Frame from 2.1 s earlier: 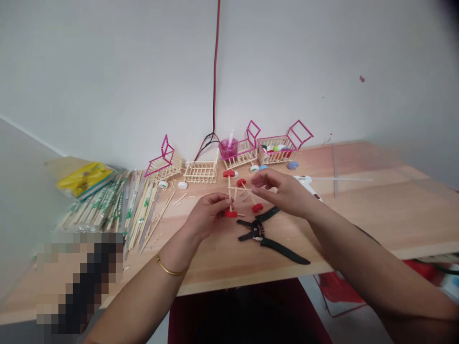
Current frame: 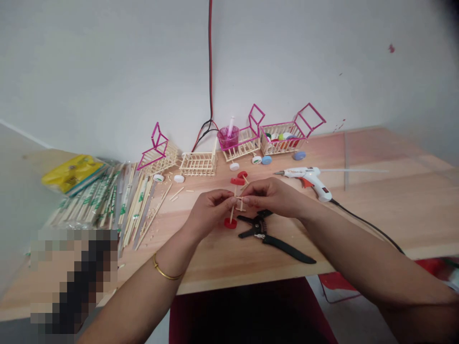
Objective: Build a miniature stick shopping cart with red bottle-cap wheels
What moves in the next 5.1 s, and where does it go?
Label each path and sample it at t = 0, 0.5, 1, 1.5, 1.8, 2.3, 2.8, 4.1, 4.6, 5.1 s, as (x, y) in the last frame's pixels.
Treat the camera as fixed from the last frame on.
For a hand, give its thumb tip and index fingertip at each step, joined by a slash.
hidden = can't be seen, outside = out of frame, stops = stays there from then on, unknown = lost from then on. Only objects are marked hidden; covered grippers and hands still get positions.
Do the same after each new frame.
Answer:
stick axle frame with two red cap wheels: (235, 202) (234, 202) (233, 201) (230, 200) (231, 200) (231, 200) (230, 200) (227, 197) (227, 197) (231, 195)
left hand: (239, 200)/(238, 201) (237, 198)/(236, 205) (237, 197)/(236, 203) (234, 195)/(234, 202) (234, 195)/(234, 201) (235, 194)/(233, 200) (235, 195)/(233, 199) (231, 192)/(229, 195) (231, 191)/(229, 195) (235, 197)/(232, 187)
right hand: (242, 201)/(240, 204) (240, 202)/(240, 206) (240, 202)/(239, 205) (243, 198)/(240, 200) (243, 198)/(240, 201) (242, 199)/(240, 202) (242, 199)/(240, 203) (245, 196)/(242, 195) (244, 197)/(242, 193) (247, 190)/(245, 191)

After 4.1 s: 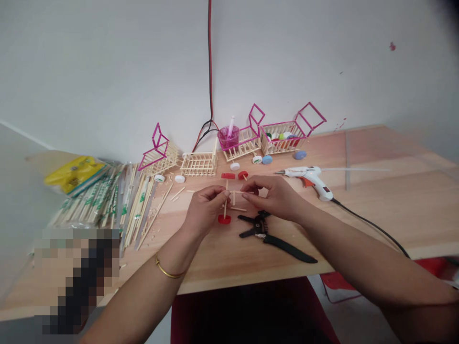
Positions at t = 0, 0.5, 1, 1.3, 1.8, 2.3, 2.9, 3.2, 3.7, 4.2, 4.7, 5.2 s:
stick axle frame with two red cap wheels: (227, 197) (227, 197) (232, 195) (233, 196) (221, 184) (216, 181) (219, 180) (222, 183) stops
short wooden stick: (238, 209) (238, 209) (238, 209) (238, 209) (238, 209) (232, 213) (241, 184) (239, 183) (237, 186) stops
left hand: (232, 191)/(229, 195) (232, 191)/(229, 195) (235, 196)/(233, 186) (237, 201)/(235, 192) (228, 192)/(226, 186) (221, 187)/(220, 185) (224, 189)/(223, 182) (226, 191)/(226, 184) (229, 193)/(229, 188) (228, 192)/(226, 188) (228, 192)/(227, 186) (231, 195)/(229, 189)
right hand: (245, 196)/(243, 195) (245, 196)/(242, 193) (248, 189)/(246, 190) (248, 188)/(246, 189) (246, 188)/(245, 174) (240, 209)/(243, 210) (254, 184)/(249, 186) (251, 185)/(247, 185) (248, 187)/(245, 187) stops

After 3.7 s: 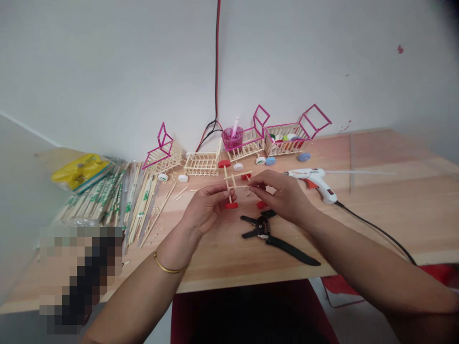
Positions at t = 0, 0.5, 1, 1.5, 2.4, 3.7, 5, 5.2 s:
stick axle frame with two red cap wheels: (228, 184) (227, 185) (226, 185) (228, 185) (229, 186) (228, 186) (214, 177) (216, 179)
short wooden stick: (241, 186) (237, 188) (237, 189) (239, 188) (240, 187) (238, 189) (236, 199) (237, 201)
left hand: (233, 193)/(232, 188) (231, 193)/(230, 188) (232, 192)/(230, 186) (234, 195)/(233, 189) (235, 195)/(232, 190) (236, 194)/(232, 189) (221, 184)/(217, 182) (222, 186)/(220, 182)
right hand: (252, 188)/(248, 187) (249, 190)/(246, 189) (250, 190)/(247, 190) (249, 189)/(247, 188) (249, 187)/(248, 187) (247, 189)/(246, 188) (247, 195)/(245, 195) (258, 179)/(256, 181)

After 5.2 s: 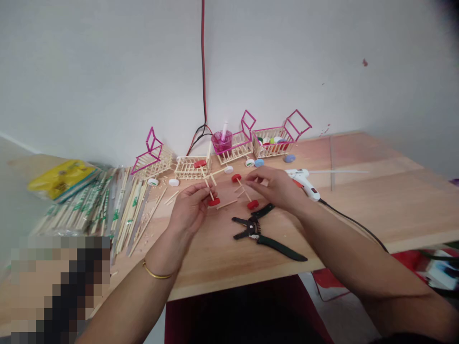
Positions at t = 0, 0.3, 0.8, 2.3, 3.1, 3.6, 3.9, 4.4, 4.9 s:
white hot glue gun: (302, 179) (302, 179) (299, 177) (250, 177) (250, 177) (251, 177) (251, 177) (253, 176) (284, 167)
right hand: (248, 181)/(246, 183) (278, 176)/(284, 172) (296, 190)/(299, 191) (244, 192)/(241, 192) (243, 193)/(241, 194) (244, 192)/(242, 192) (243, 193)/(243, 193) (244, 193)/(246, 195) (280, 183)/(302, 185)

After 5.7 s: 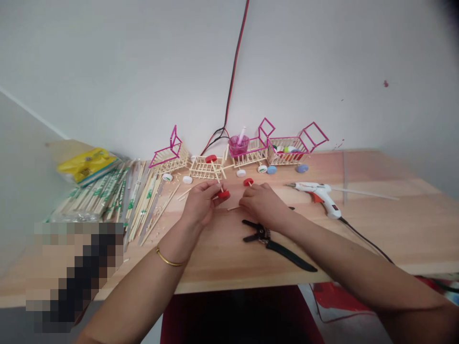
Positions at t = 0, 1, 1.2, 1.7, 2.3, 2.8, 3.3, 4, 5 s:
stick axle frame with two red cap wheels: (218, 177) (230, 183) (230, 183) (231, 184) (232, 185) (233, 185) (229, 182) (237, 188) (237, 189)
short wooden stick: (235, 208) (240, 187) (240, 187) (240, 188) (241, 188) (242, 190) (241, 184) (247, 194) (247, 194)
left hand: (224, 184)/(222, 187) (235, 192)/(233, 193) (237, 193)/(232, 194) (237, 194)/(232, 194) (238, 194)/(233, 195) (238, 196)/(235, 195) (235, 192)/(231, 192) (242, 198)/(239, 198) (244, 197)/(239, 199)
right hand: (242, 206)/(242, 209) (250, 189)/(249, 190) (250, 189)/(249, 190) (250, 188)/(248, 190) (250, 189)/(246, 189) (249, 189)/(246, 190) (252, 186)/(260, 178) (245, 198)/(244, 196) (243, 197)/(245, 199)

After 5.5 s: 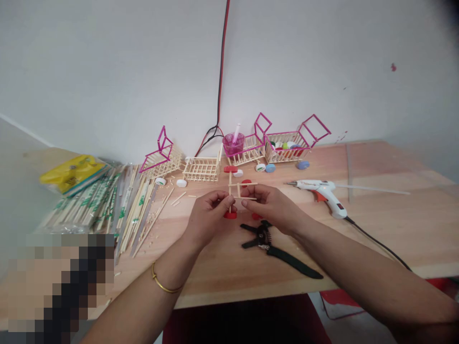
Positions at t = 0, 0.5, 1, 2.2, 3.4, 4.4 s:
short wooden stick: (245, 198) (244, 195) (245, 196) (252, 191) (254, 193) (241, 178)
left hand: (235, 197)/(235, 204) (234, 196)/(234, 202) (234, 196)/(234, 202) (238, 200)/(238, 207) (240, 203)/(239, 207) (216, 189)/(224, 181)
right hand: (239, 201)/(241, 200) (240, 197)/(241, 199) (241, 197)/(241, 198) (240, 205)/(249, 207) (242, 207)/(251, 211) (248, 202)/(247, 193)

